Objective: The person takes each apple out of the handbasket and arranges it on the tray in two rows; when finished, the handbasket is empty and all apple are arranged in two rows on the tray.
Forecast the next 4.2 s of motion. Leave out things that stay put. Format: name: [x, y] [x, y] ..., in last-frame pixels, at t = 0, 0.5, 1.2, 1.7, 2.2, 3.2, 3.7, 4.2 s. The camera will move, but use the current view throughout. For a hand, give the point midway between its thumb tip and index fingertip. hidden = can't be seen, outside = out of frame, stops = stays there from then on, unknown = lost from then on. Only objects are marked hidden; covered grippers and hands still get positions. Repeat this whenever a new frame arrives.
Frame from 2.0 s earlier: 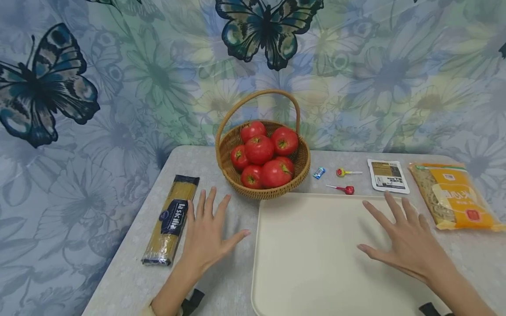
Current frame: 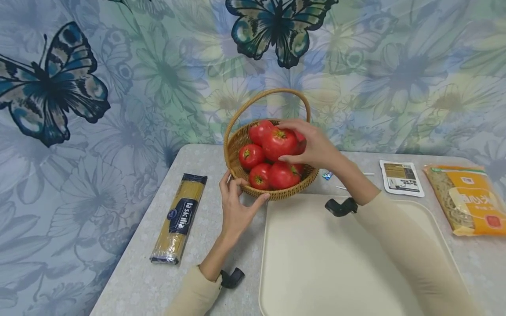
red apple: [280, 144] [305, 207] [300, 222] stops
red apple: [283, 176] [283, 176] [283, 176] [283, 176] [285, 174] [304, 171] [337, 211] [340, 223]
right hand: [272, 145] [301, 209] [292, 226] [296, 208] [279, 174] [296, 175] [324, 215] [326, 227]

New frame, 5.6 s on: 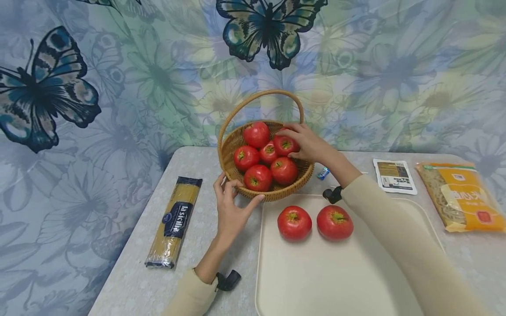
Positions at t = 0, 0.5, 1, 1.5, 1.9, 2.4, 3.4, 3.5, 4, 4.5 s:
red apple: [287, 142] [310, 140] [378, 201] [381, 223] [388, 223] stops
red apple: [258, 178] [258, 178] [258, 178] [258, 178] [258, 178] [258, 178] [258, 179] [257, 179] [258, 177] [314, 158]
right hand: [276, 146] [302, 144] [367, 201] [368, 223] [365, 216] [314, 179] [249, 183] [249, 183] [250, 180] [310, 163]

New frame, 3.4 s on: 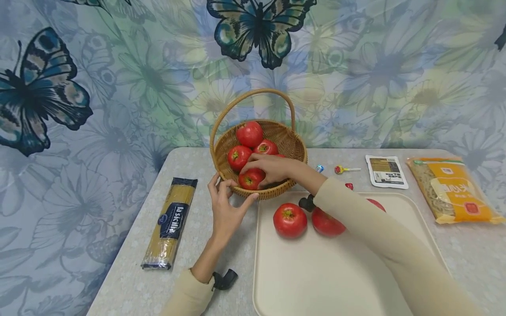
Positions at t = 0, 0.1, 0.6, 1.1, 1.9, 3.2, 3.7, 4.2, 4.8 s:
red apple: [252, 177] [252, 178] [253, 175] [307, 155] [409, 218] [413, 216] stops
red apple: [240, 158] [240, 158] [240, 158] [240, 158] [240, 158] [240, 158] [240, 158] [252, 177] [255, 163]
right hand: [244, 182] [244, 182] [245, 179] [303, 160] [404, 218] [278, 164] [245, 172] [242, 178] [248, 164]

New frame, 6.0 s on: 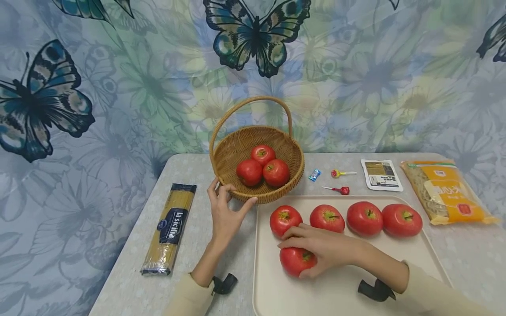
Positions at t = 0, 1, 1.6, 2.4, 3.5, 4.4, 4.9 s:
red apple: [276, 173] [276, 173] [275, 173] [275, 173] [342, 249] [338, 256] [337, 257]
right hand: [283, 261] [290, 243] [263, 171] [265, 175] [336, 252] [332, 260] [294, 194]

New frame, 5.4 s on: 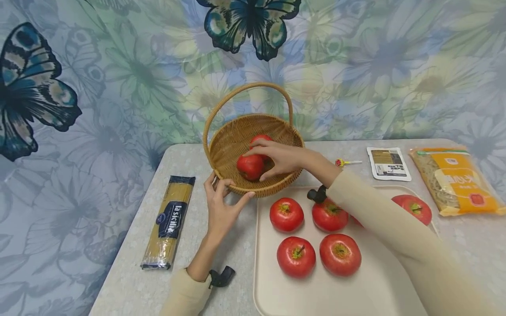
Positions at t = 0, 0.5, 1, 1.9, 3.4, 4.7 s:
red apple: [251, 166] [251, 166] [251, 167] [256, 159] [386, 244] [379, 246]
right hand: [246, 168] [241, 170] [241, 173] [249, 162] [385, 244] [279, 155]

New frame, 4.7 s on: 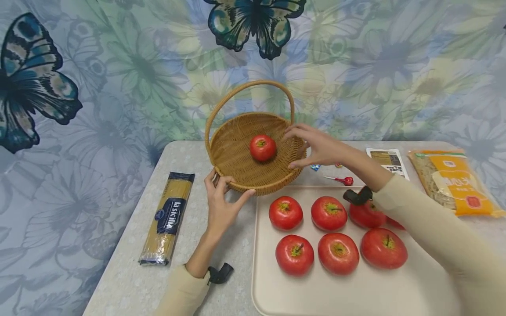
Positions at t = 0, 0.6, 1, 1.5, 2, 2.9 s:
red apple: [263, 148] [261, 149] [261, 148] [269, 135] [375, 163] [427, 250]
right hand: [280, 155] [253, 151] [253, 150] [261, 138] [368, 169] [417, 254]

